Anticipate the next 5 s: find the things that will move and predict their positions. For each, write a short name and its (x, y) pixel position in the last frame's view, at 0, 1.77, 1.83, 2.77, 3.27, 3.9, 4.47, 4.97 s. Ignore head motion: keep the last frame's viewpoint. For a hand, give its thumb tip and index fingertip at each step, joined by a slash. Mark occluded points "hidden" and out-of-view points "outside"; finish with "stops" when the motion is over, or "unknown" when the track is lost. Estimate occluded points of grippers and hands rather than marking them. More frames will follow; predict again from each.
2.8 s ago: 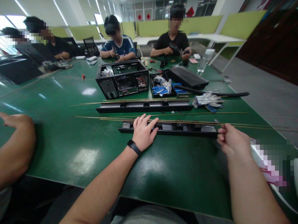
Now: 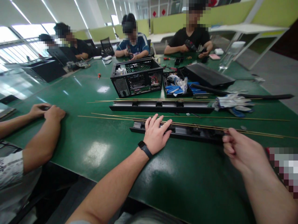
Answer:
long thin brass rod: (169, 124) (156, 122) (154, 122) (156, 122) (159, 122) (160, 123) (161, 123) (165, 124)
left hand: (167, 130)/(171, 121) (167, 129)/(171, 121) (167, 129)/(171, 121) (167, 129)/(171, 121) (167, 129)/(171, 121) (166, 129)/(169, 122) (161, 126)/(165, 124) (162, 124)/(168, 124)
right hand: (222, 124)/(229, 133) (227, 129)/(232, 134) (225, 129)/(230, 133) (225, 124)/(234, 134) (228, 127)/(235, 133) (229, 129)/(245, 128) (199, 132)/(206, 119) (195, 134)/(203, 120)

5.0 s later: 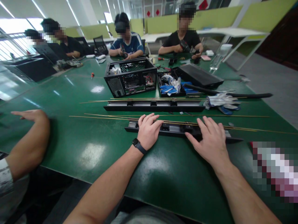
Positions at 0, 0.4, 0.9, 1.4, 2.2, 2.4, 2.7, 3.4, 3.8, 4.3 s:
long thin brass rod: (159, 123) (161, 122) (164, 123) (166, 123) (164, 122) (165, 122) (168, 123) (178, 123) (182, 124) (183, 124)

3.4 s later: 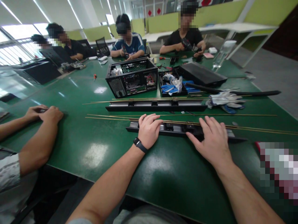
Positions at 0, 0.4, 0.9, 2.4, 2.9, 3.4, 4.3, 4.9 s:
long thin brass rod: (179, 123) (183, 124) (184, 124) (183, 122) (182, 122) (185, 122) (198, 124) (205, 123)
right hand: (189, 131)/(197, 116) (189, 131)/(197, 116) (187, 132)/(197, 117) (196, 127)/(203, 119) (212, 116)/(213, 127) (214, 119)/(217, 125) (231, 124)/(234, 127) (229, 123)/(235, 127)

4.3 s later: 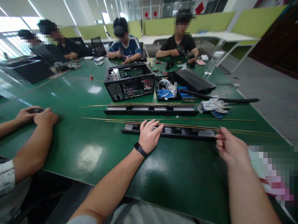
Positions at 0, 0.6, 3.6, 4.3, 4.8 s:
long thin brass rod: (191, 128) (197, 127) (202, 128) (199, 129) (187, 127)
right hand: (218, 129)/(220, 131) (216, 127)/(221, 132) (227, 131)/(229, 132) (211, 124)/(216, 130) (202, 123)/(208, 130)

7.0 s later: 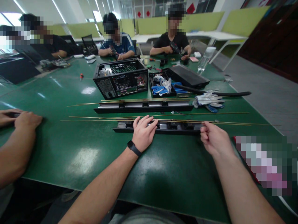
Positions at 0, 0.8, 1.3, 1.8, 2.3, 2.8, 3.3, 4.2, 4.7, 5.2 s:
long thin brass rod: (156, 122) (149, 122) (142, 122) (141, 121) (138, 121) (137, 121) (136, 121) (137, 121) (136, 122) (135, 121)
right hand: (199, 117)/(203, 123) (197, 117)/(204, 124) (194, 118)/(200, 123) (195, 117)/(200, 123) (195, 118)/(202, 124) (194, 118)/(199, 123) (195, 118)/(201, 123) (196, 117)/(201, 123) (192, 117)/(198, 123) (192, 116)/(199, 123)

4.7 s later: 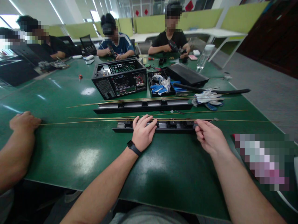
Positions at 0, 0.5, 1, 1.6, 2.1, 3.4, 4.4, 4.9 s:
long thin brass rod: (135, 121) (134, 121) (134, 121) (138, 121) (140, 121) hidden (165, 121) hidden
right hand: (191, 115)/(197, 122) (191, 115)/(198, 121) (191, 115)/(198, 122) (195, 115)/(200, 122) (203, 117)/(207, 121) unknown

